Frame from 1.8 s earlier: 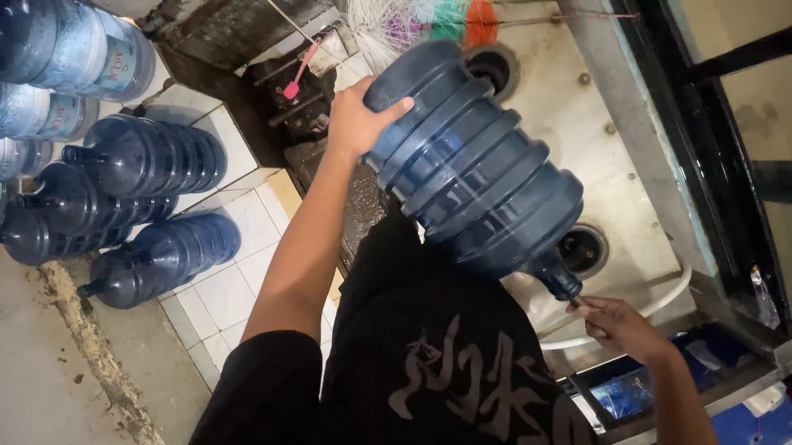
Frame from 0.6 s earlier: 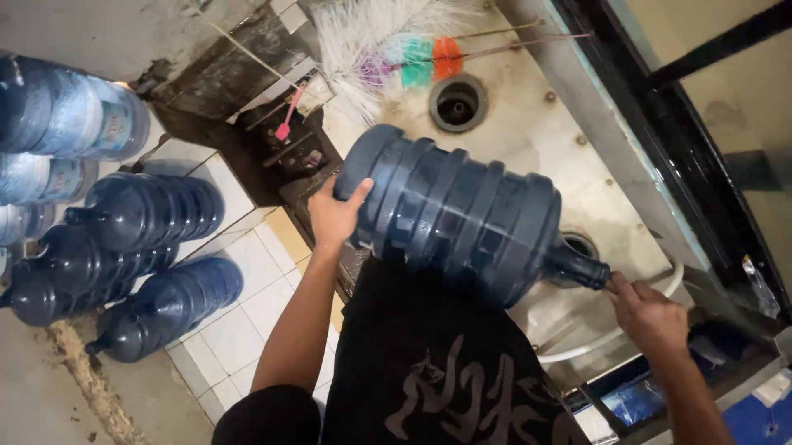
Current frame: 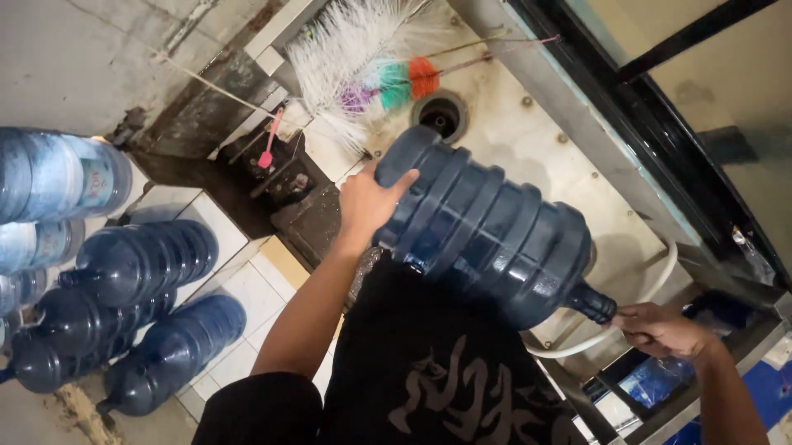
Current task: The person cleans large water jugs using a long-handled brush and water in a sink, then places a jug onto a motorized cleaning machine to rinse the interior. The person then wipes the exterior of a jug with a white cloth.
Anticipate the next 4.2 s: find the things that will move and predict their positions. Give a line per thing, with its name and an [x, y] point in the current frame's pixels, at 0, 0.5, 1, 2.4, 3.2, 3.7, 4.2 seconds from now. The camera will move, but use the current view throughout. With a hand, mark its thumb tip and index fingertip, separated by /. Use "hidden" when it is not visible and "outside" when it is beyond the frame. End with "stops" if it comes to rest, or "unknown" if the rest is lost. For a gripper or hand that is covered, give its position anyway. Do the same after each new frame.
blue ribbed water jug: [485, 229] [481, 200] [483, 194] [478, 184] [474, 178] [475, 182] [468, 182]
long-handled bottle brush: [622, 318] [596, 308] [607, 298] [595, 301] [586, 309] [599, 295] [592, 308]
left hand: [416, 175]/[388, 169] [422, 142]/[388, 132] [423, 130]/[388, 123] [402, 131]/[397, 119] [409, 104]/[398, 102] [381, 140]/[381, 124] [380, 133]/[372, 118]
right hand: [619, 322]/[606, 327] [587, 320]/[592, 299] [600, 304]/[592, 301] [587, 308]/[598, 290] [583, 314]/[567, 318] [592, 303]/[602, 289] [589, 316]/[575, 311]

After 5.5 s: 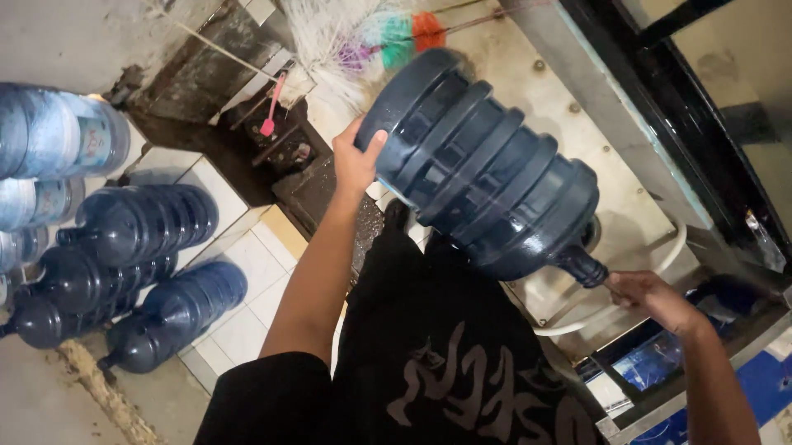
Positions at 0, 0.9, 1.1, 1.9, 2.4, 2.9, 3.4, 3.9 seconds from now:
long-handled bottle brush: [613, 283] [619, 278] [621, 262] [618, 273] [618, 271] [594, 301] [604, 273] [605, 271]
left hand: [384, 131]/[374, 114] [377, 116]/[371, 109] [382, 118]/[371, 106] [379, 114]/[371, 106] [392, 104]/[373, 121] [404, 106]/[377, 118] [396, 100]/[369, 111] [390, 105]/[371, 120]
right hand: [609, 273]/[611, 295] [618, 266]/[609, 286] [614, 264]/[614, 253] [614, 260]/[600, 278] [615, 275]/[620, 260] [592, 297]/[596, 309] [595, 277]/[604, 261] [594, 273]/[590, 265]

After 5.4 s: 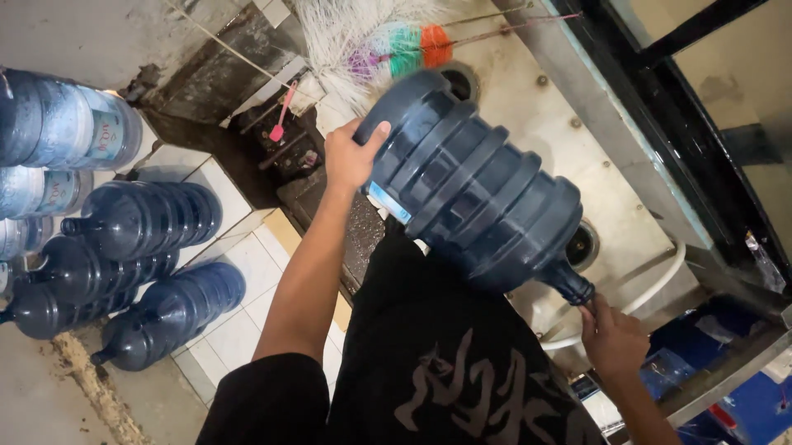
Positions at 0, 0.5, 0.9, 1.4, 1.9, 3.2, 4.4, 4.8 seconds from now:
blue ribbed water jug: [470, 184] [471, 191] [471, 194] [477, 194] [476, 194] [481, 192] [471, 202] [457, 203]
long-handled bottle brush: [593, 308] [584, 333] [580, 325] [590, 320] [595, 319] [612, 306] [600, 305] [584, 319]
left hand: [388, 124]/[376, 124] [402, 118]/[386, 125] [385, 152]/[381, 129] [405, 141]/[388, 135] [406, 132]/[391, 130] [396, 143]/[384, 141] [392, 155]/[377, 152] [381, 149]/[366, 147]
right hand: [584, 308]/[596, 296] [584, 325]/[567, 335] [576, 326]/[569, 336] [579, 323]/[584, 310] [589, 325]/[577, 317] [609, 314]/[621, 294] [597, 311]/[606, 292] [591, 317]/[575, 325]

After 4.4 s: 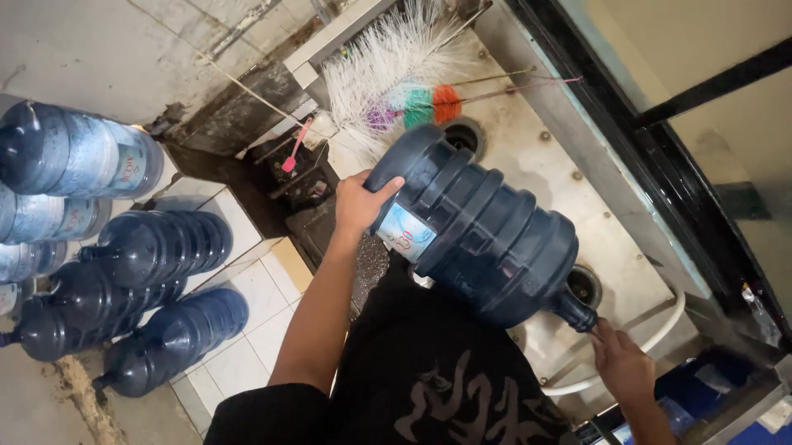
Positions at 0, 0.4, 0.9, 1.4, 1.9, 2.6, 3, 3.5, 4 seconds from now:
blue ribbed water jug: [474, 227] [461, 228] [469, 221] [465, 222] [467, 219] [463, 223] [461, 212] [442, 224] [452, 231]
long-handled bottle brush: [596, 333] [582, 346] [594, 325] [599, 325] [593, 322] [587, 333] [609, 292] stops
left hand: [402, 181]/[386, 178] [391, 175]/[376, 173] [398, 182]/[381, 180] [393, 174]/[372, 173] [390, 199]/[374, 170] [393, 186]/[378, 167] [381, 188]/[364, 175] [359, 204]/[343, 193] [375, 204]/[357, 195]
right hand: [594, 338]/[602, 319] [588, 344]/[572, 352] [590, 330]/[597, 315] [599, 329]/[585, 332] [588, 326]/[594, 307] [583, 340]/[569, 337] [603, 297]/[612, 283] [600, 295]/[593, 309] [601, 301]/[600, 281]

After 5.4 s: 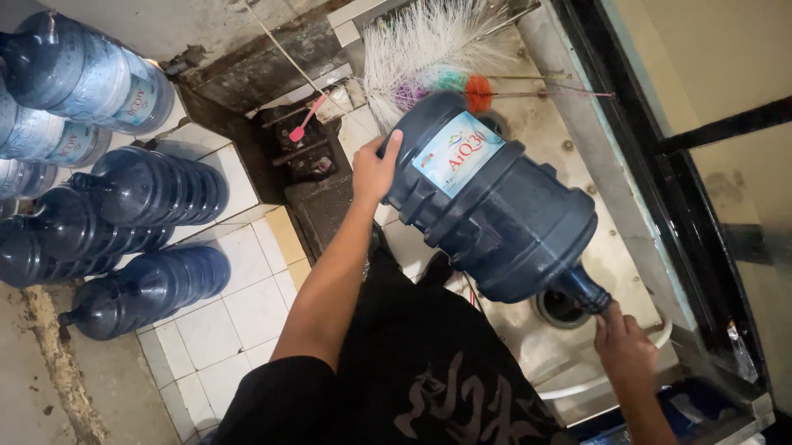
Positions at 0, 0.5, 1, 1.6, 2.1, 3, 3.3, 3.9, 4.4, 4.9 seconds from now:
long-handled bottle brush: [608, 315] [601, 335] [615, 322] [610, 340] [623, 324] [616, 354] [605, 330] [602, 346] [609, 338] [611, 338]
left hand: [398, 137]/[390, 142] [380, 140]/[382, 134] [396, 139]/[389, 132] [389, 139]/[386, 137] [391, 148]/[391, 147] [385, 142]/[394, 140] [392, 144]/[386, 142] [373, 149]/[383, 150] [370, 148]/[380, 158] [390, 142]/[387, 154]
right hand: [598, 319]/[614, 304] [603, 339]/[586, 336] [605, 325]/[612, 309] [610, 345]/[597, 347] [612, 332]/[605, 315] [617, 344]/[595, 351] [598, 337]/[587, 330] [593, 352]/[591, 351] [595, 342]/[589, 338] [598, 341]/[602, 325]

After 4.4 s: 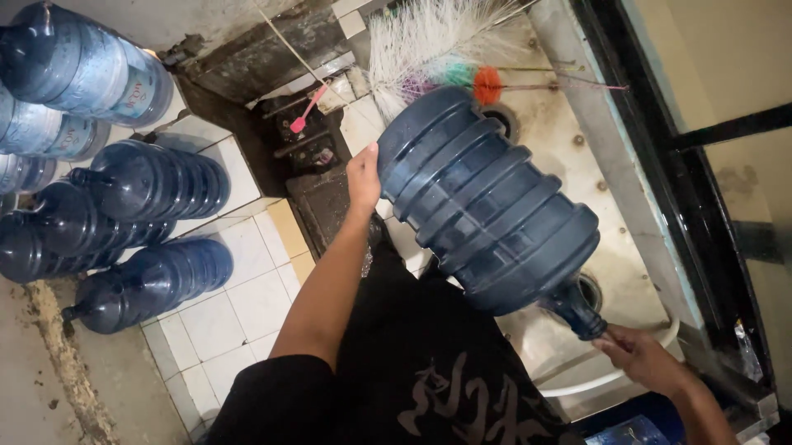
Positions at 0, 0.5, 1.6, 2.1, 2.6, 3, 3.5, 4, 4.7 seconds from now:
blue ribbed water jug: [489, 204] [496, 207] [498, 206] [490, 218] [506, 209] [504, 216] [507, 203] [502, 215] [494, 187]
long-handled bottle brush: [611, 339] [613, 339] [626, 329] [620, 371] [644, 327] [617, 358] [626, 325] [621, 336] [586, 339]
left hand: [372, 146]/[382, 156] [392, 141]/[389, 152] [385, 146]/[386, 157] [379, 148]/[378, 164] [400, 153]/[397, 160] [408, 161]/[408, 151] [406, 129]/[400, 134] [396, 178]/[396, 168] [416, 105]/[401, 102]
right hand: [597, 343]/[591, 339] [600, 342]/[604, 326] [618, 341]/[632, 317] [621, 350]/[590, 366] [638, 334]/[650, 318] [623, 360]/[608, 364] [620, 332]/[628, 317] [614, 340]/[630, 326] [596, 344]/[577, 348]

